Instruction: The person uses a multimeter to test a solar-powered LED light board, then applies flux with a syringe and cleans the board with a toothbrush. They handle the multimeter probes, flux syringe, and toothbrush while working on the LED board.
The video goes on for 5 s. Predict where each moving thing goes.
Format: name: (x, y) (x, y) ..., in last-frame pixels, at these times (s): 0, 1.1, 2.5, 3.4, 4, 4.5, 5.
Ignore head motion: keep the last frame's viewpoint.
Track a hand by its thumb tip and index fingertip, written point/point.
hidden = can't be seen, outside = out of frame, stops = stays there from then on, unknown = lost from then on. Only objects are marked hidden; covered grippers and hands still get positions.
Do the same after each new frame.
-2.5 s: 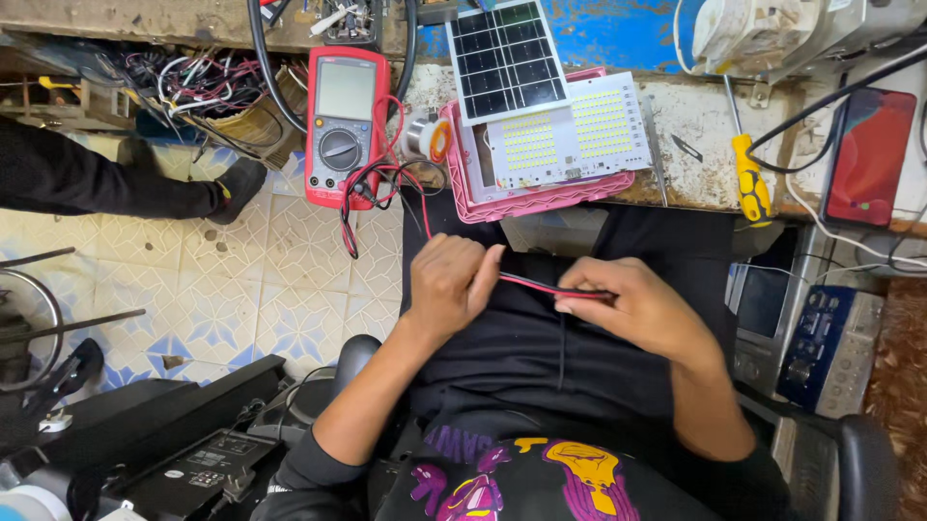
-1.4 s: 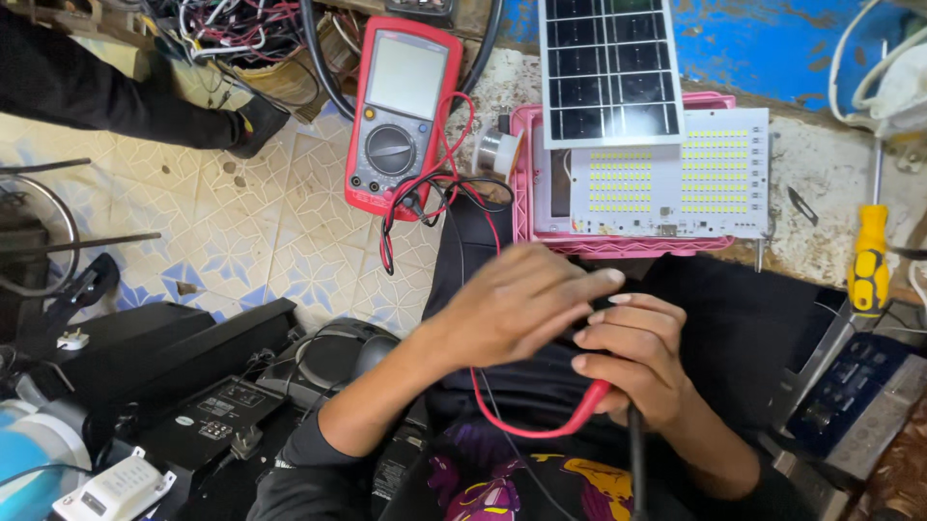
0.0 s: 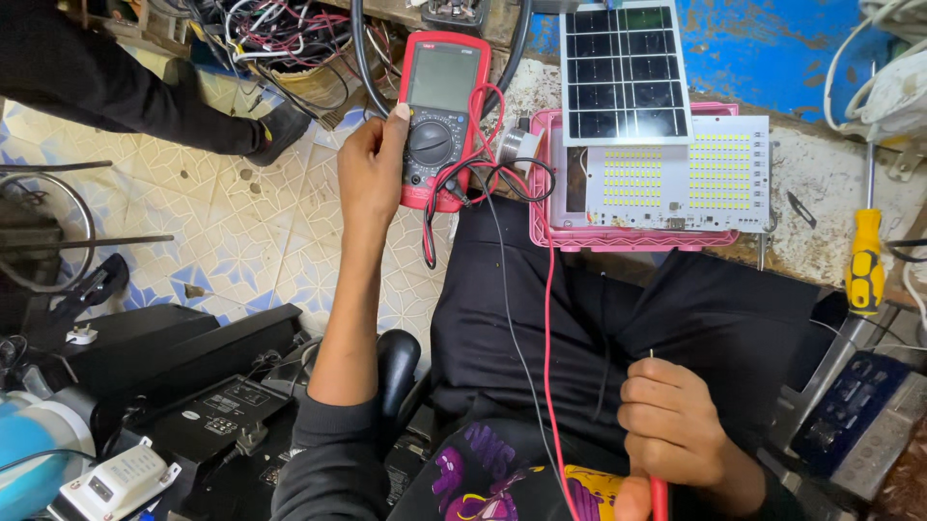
red digital multimeter: (437, 122) (475, 147) (479, 158) (479, 158) (465, 155) (471, 154) (472, 150)
red test probe: (658, 489) (651, 435) (670, 433) (664, 419) (621, 416) (621, 409) (619, 406)
solder wire spool with orange label: (519, 148) (519, 148) (550, 106) outside stops
left hand: (399, 111)/(378, 158) (435, 139)/(425, 172) (566, 140)/(545, 94) (410, 162)/(413, 127) (429, 156)/(416, 108) stops
right hand: outside/(642, 450) (618, 462)/(633, 404) (633, 456)/(648, 401) (633, 447)/(643, 394) (587, 438)/(606, 392) (585, 431)/(605, 387) (582, 427)/(603, 383)

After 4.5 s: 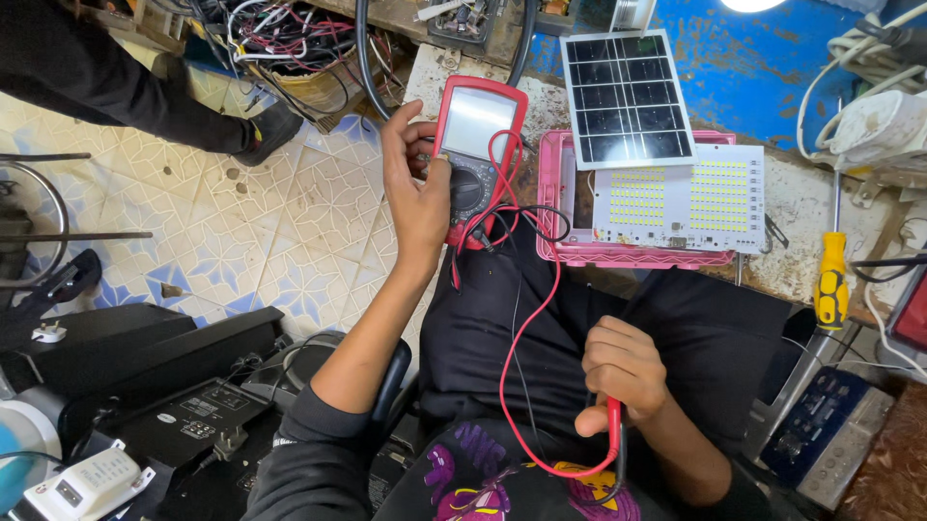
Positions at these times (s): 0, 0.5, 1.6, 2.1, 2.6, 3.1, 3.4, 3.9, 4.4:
red test probe: (614, 411) (612, 408) (649, 380) (671, 380) (568, 285) (581, 275) (577, 262) (550, 287) (557, 286)
black test probe: (624, 434) (623, 430) (658, 407) (694, 405) (795, 335) (688, 330) (688, 319) (726, 282) (710, 276)
left hand: (437, 160)/(421, 108) (439, 159)/(420, 110) (444, 154)/(442, 121) (650, 352)/(642, 345) (589, 281)/(603, 262) (627, 269)/(635, 255) (626, 255)/(633, 246) (603, 287)/(610, 254) (611, 279)/(613, 248)
right hand: (581, 431)/(599, 391) (578, 427)/(596, 387) (632, 412)/(595, 351) (642, 399)/(620, 325) (818, 340)/(764, 303) (650, 312)/(657, 299) (657, 310)/(660, 295) (692, 275)/(701, 266) (672, 265)/(668, 259)

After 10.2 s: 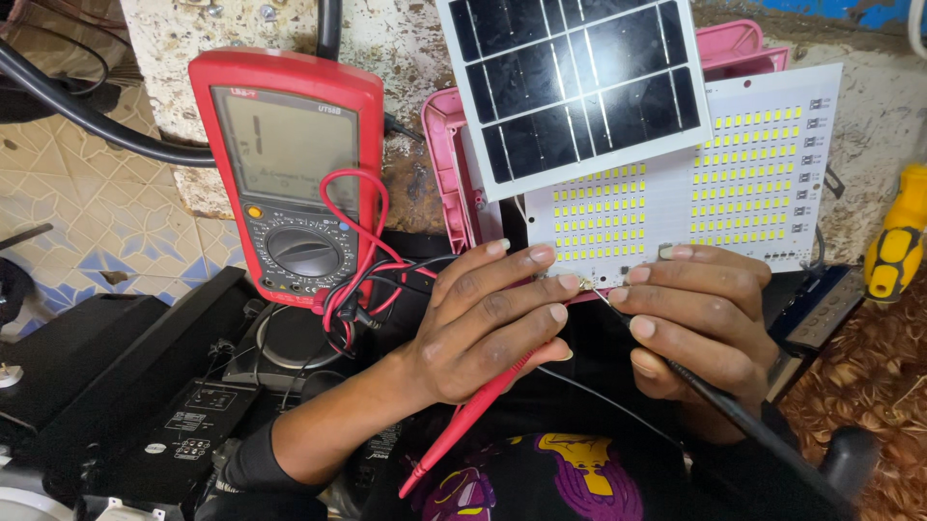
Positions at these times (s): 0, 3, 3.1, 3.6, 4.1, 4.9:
red test probe: (482, 401) (530, 386) stops
black test probe: (716, 398) (577, 381) stops
left hand: (568, 348)/(562, 312) outside outside outside outside outside/(655, 484)
right hand: (645, 362)/(644, 334) outside outside outside outside outside

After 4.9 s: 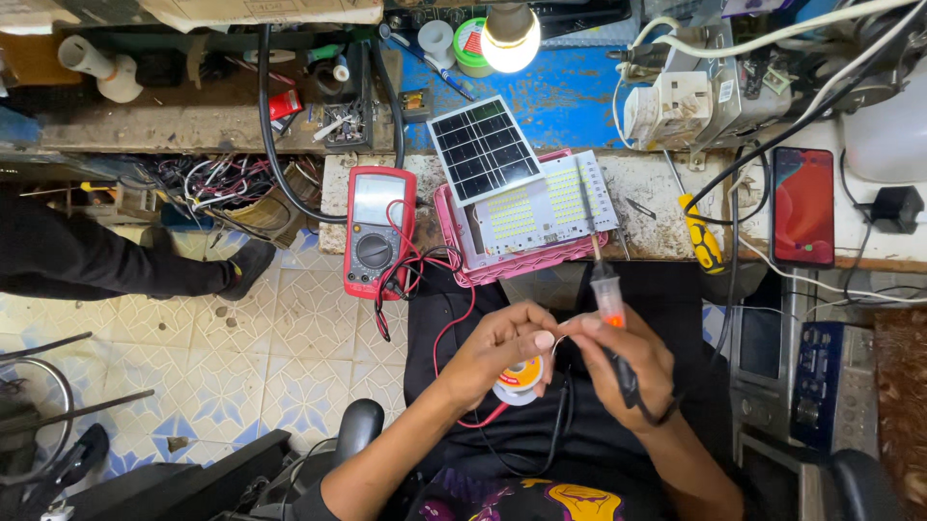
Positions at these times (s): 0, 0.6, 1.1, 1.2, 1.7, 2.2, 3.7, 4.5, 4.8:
solder wire spool with orange label: (519, 376) (498, 333) (449, 274) (452, 267) (449, 252) (448, 256) (444, 264) hidden hidden
soldering iron with clear and black handle: (605, 289) (613, 270) (699, 269) (717, 268) (614, 220) (628, 239) (656, 262) (666, 268) (638, 256)
left hand: (546, 342)/(561, 332) (525, 307)/(532, 305) (473, 254)/(475, 249) (478, 249)/(477, 246) (474, 233)/(472, 240) (468, 234)/(466, 240) (464, 239)/(460, 243) stops
right hand: (570, 338)/(584, 319) (572, 308)/(586, 296) (727, 330)/(714, 303) (746, 326)/(727, 289) (636, 202)/(638, 232) (650, 232)/(651, 246) (689, 253)/(695, 252) (704, 268)/(713, 260) (671, 247)/(668, 252)

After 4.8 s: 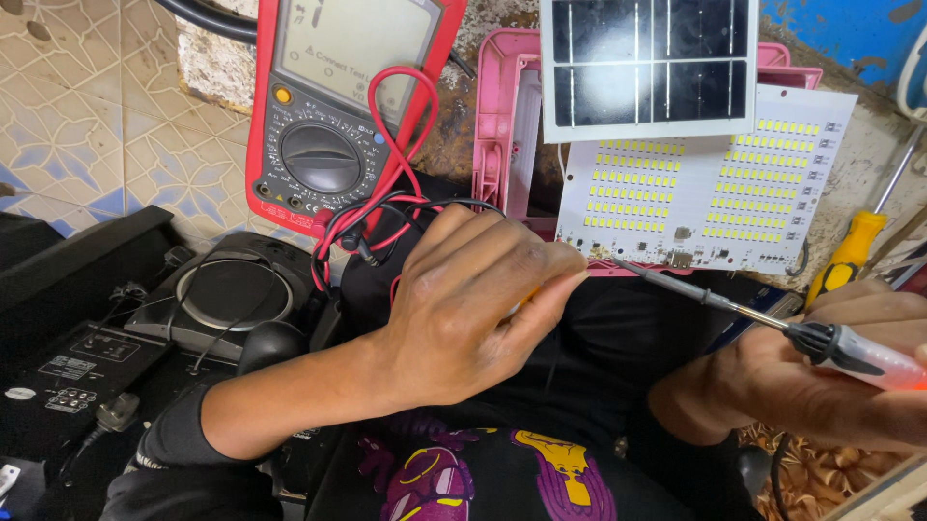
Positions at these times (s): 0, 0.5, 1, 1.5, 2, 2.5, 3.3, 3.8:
right hand: (877, 362)/(888, 395) (858, 358)/(926, 412) (856, 356)/outside (857, 353)/(924, 421) (865, 351)/(922, 417) (885, 362)/(862, 377) (868, 349)/(925, 418) (865, 352)/(924, 416)

